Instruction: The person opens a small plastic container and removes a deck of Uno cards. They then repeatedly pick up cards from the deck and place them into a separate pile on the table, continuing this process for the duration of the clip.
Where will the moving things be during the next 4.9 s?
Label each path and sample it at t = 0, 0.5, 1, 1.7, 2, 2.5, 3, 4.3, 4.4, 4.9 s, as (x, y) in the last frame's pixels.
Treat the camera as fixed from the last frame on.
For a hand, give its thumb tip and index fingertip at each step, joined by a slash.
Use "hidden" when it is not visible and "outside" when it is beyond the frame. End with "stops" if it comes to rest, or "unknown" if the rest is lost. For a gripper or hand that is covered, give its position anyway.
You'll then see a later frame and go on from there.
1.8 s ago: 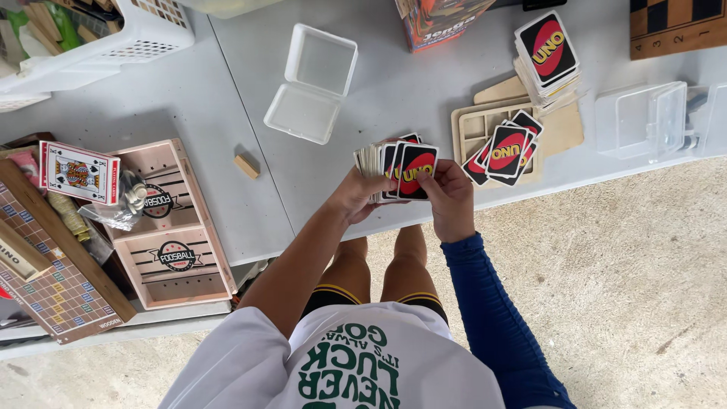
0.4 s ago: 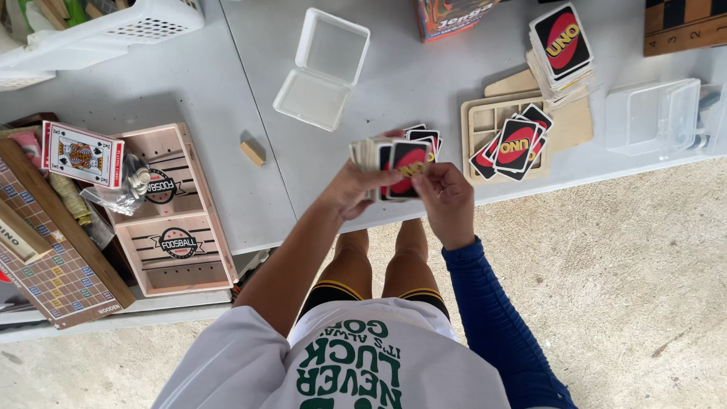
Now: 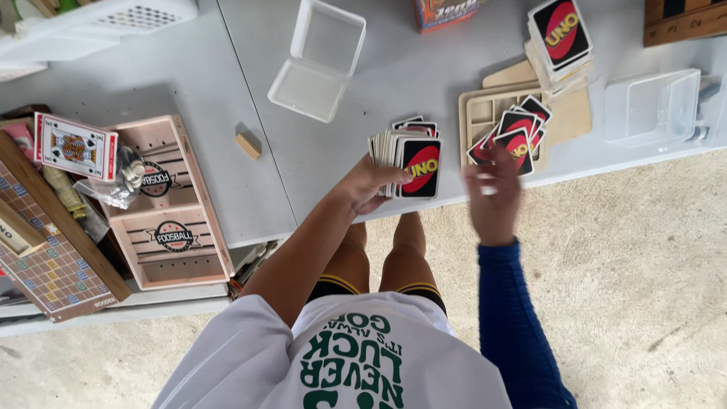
deck of Uno cards: (407, 166) (393, 162) (381, 156) (408, 163) (421, 166) (429, 157) (428, 156) (429, 156) (433, 158) (408, 143)
Uno card: (420, 168) (437, 162) (435, 170) hidden hidden hidden hidden hidden hidden hidden
Uno card: hidden hidden (395, 157) (511, 158) (566, 137) stops
Uno card: hidden hidden hidden (424, 166) (444, 173) (457, 165) (466, 158) hidden hidden hidden
Uno card: hidden hidden hidden hidden hidden hidden hidden (457, 160) (478, 158) (460, 158)
left hand: (413, 178)/(419, 149) (404, 177)/(412, 132) (385, 167)/(388, 122) (413, 175)/(418, 135) (436, 179)/(442, 142) (446, 173)/(451, 135) (440, 163)/(442, 153) (447, 170)/(449, 155) (438, 168)/(444, 149) (415, 146)/(412, 129)
right hand: (470, 170)/(490, 146) (434, 162)/(430, 164) (432, 168)/(441, 159) (498, 159)/(507, 151) (460, 177)/(461, 178) (464, 170)/(467, 164) (464, 162)/(469, 159) (462, 175)/(471, 163) (474, 165)/(475, 160) (458, 166)/(460, 161)

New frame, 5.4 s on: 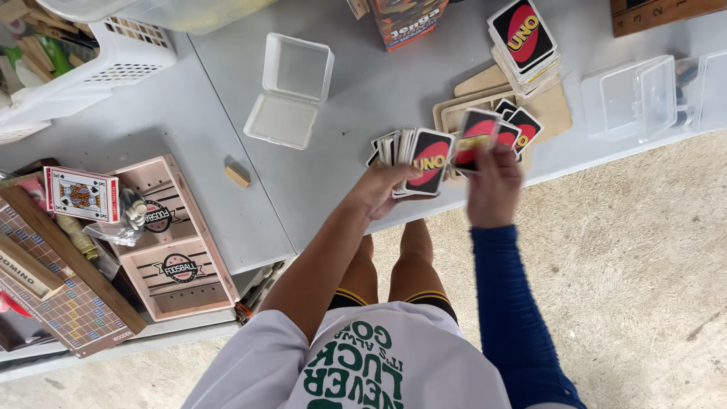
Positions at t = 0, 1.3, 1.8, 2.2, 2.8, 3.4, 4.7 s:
deck of Uno cards: (416, 161) (390, 153) (378, 158) (400, 162) (387, 154) (367, 147) (353, 137)
Uno card: hidden (399, 153) (438, 161) hidden hidden hidden hidden
Uno card: hidden hidden (389, 159) (457, 153) hidden hidden hidden
Uno card: hidden hidden hidden (408, 163) (433, 154) (406, 163) hidden
left hand: (421, 172)/(424, 153) (393, 162)/(391, 145) (380, 168)/(386, 150) (402, 168)/(409, 148) (390, 163)/(390, 146) (370, 156)/(372, 137) (356, 145)/(352, 128)
right hand: (480, 145)/(484, 138) (485, 159)/(543, 133) (439, 164)/(448, 148) (468, 153)/(490, 135) (439, 157)/(439, 159) (414, 168)/(436, 154) (393, 197)/(413, 183)

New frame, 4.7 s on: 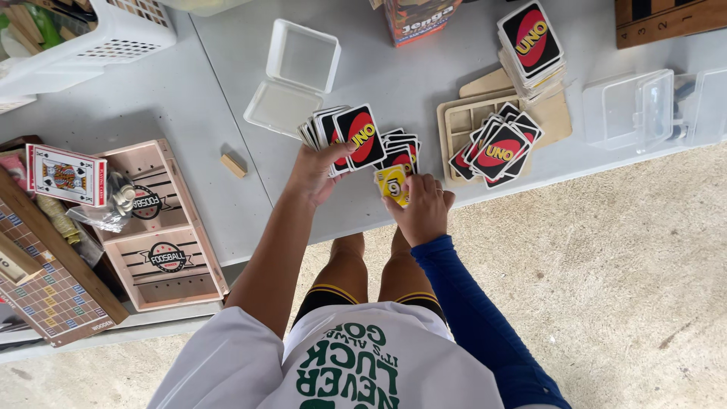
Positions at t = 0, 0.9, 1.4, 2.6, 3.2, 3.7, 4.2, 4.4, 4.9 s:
deck of Uno cards: (349, 139) (369, 170) (368, 168) (365, 166) (358, 161) (366, 160) (362, 160) (370, 164) (372, 167)
Uno card: hidden (393, 170) (424, 160) hidden hidden hidden hidden hidden hidden
Uno card: hidden hidden hidden hidden (371, 162) (419, 164) (414, 164) hidden hidden
left hand: (352, 147)/(348, 130) (384, 180)/(383, 160) (373, 174)/(369, 151) (369, 174)/(367, 155) (363, 171)/(362, 149) (368, 166)/(369, 146) (373, 165)/(372, 147) (380, 173)/(379, 153) (381, 175)/(380, 156)
right hand: (387, 200)/(408, 187) (404, 168)/(403, 168) (412, 176)/(438, 156) (415, 168)/(414, 170) (428, 165)/(422, 164) (428, 163)/(433, 147) (419, 167)/(438, 147) (397, 179)/(416, 157) (391, 180)/(405, 167)

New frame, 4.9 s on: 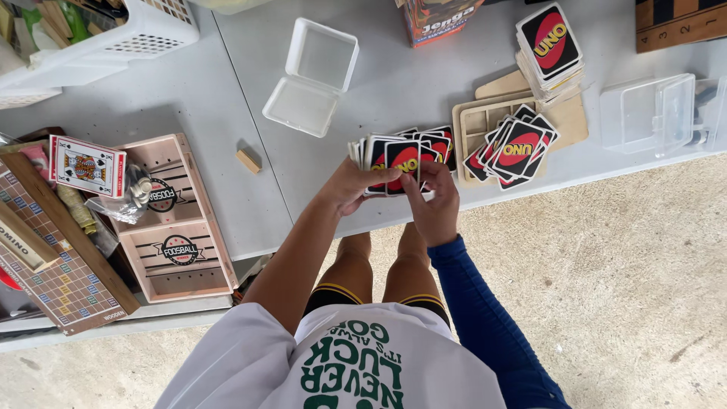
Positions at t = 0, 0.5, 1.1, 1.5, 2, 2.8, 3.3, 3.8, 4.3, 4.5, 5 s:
deck of Uno cards: (386, 166) (380, 164) (375, 152) (398, 160) (431, 159) (373, 156) (378, 155) (387, 163) (401, 166) (408, 167) (369, 157)
Uno card: (402, 167) (410, 164) (431, 161) hidden hidden hidden hidden hidden hidden hidden hidden
Uno card: hidden hidden (382, 155) (471, 164) (490, 161) (490, 161) (490, 161) (490, 161) (490, 161) hidden hidden
Uno card: hidden hidden hidden (406, 164) (505, 155) (522, 159) (522, 159) (522, 159) (522, 159) hidden hidden
Uno card: hidden hidden hidden hidden hidden hidden hidden (399, 164) (421, 167) (512, 158) (526, 149)
left hand: (395, 173)/(395, 155) (390, 169)/(390, 148) (379, 159)/(380, 140) (401, 166)/(404, 149) (440, 168)/(439, 158) (378, 161)/(380, 143) (387, 159)/(387, 145) (395, 165)/(390, 150) (416, 173)/(410, 154) (417, 176)/(417, 158) (380, 161)/(378, 147)
right hand: (405, 179)/(419, 166) (421, 168)/(432, 153) (430, 172)/(453, 153) (492, 161)/(505, 151) (501, 162)/(530, 148) (440, 162)/(445, 152) (437, 167)/(461, 140) (431, 168)/(447, 155) (439, 169)/(452, 148) (506, 157)/(543, 137) (433, 165)/(456, 145)

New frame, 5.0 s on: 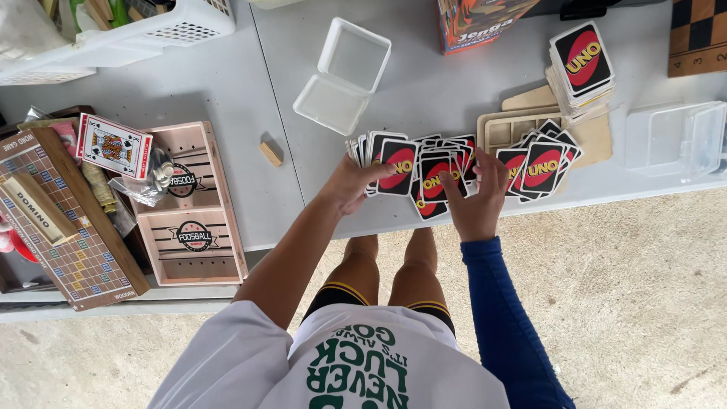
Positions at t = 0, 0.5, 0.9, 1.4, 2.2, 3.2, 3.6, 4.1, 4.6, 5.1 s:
deck of Uno cards: (385, 165) (428, 174) (442, 173) (443, 174) (432, 172) (390, 171) (396, 166) (389, 157) (416, 163) (436, 167)
Uno card: hidden hidden hidden hidden hidden hidden (429, 169) (448, 171) hidden hidden
Uno card: hidden hidden hidden hidden hidden hidden hidden (396, 156) (513, 170) hidden
left hand: (396, 169)/(395, 156) (438, 181)/(436, 163) (457, 180)/(456, 169) (454, 181)/(454, 164) (439, 175)/(438, 159) (402, 168)/(402, 157) (404, 169)/(406, 157) (398, 164)/(400, 148) (425, 168)/(430, 157) (446, 171)/(446, 159)
right hand: (448, 177)/(472, 158) (488, 180)/(521, 155) (495, 178)/(521, 162) (472, 182)/(488, 166) (507, 175)/(542, 155) (440, 171)/(456, 150) (437, 171)/(456, 148) (448, 169)/(469, 145) (514, 171)/(557, 153) (505, 175)/(562, 152)

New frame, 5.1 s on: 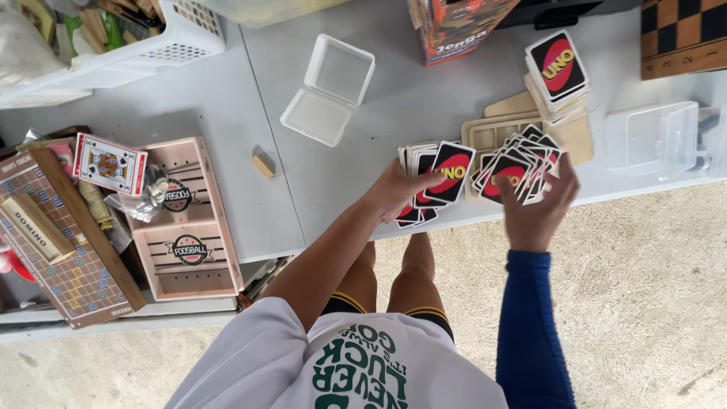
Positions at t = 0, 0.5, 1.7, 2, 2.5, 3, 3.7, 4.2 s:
deck of Uno cards: (435, 173) (393, 172) (437, 167) (421, 166) (392, 156) (434, 184) (412, 166) (422, 174)
Uno card: hidden hidden (461, 167) (484, 181) (445, 184) hidden hidden hidden
Uno card: hidden hidden hidden hidden hidden hidden (417, 167) (493, 178)
left hand: (445, 176)/(445, 164) (401, 173)/(397, 157) (452, 180)/(452, 164) (432, 167)/(430, 158) (403, 159)/(404, 156) (445, 185)/(437, 169) (425, 170)/(428, 161) (436, 179)/(435, 172)
right hand: (504, 179)/(558, 155) (435, 191)/(463, 162) (523, 176)/(571, 160) (491, 179)/(514, 156) (448, 184)/(479, 154) (498, 183)/(548, 161) (508, 180)/(570, 158) (504, 174)/(535, 152)

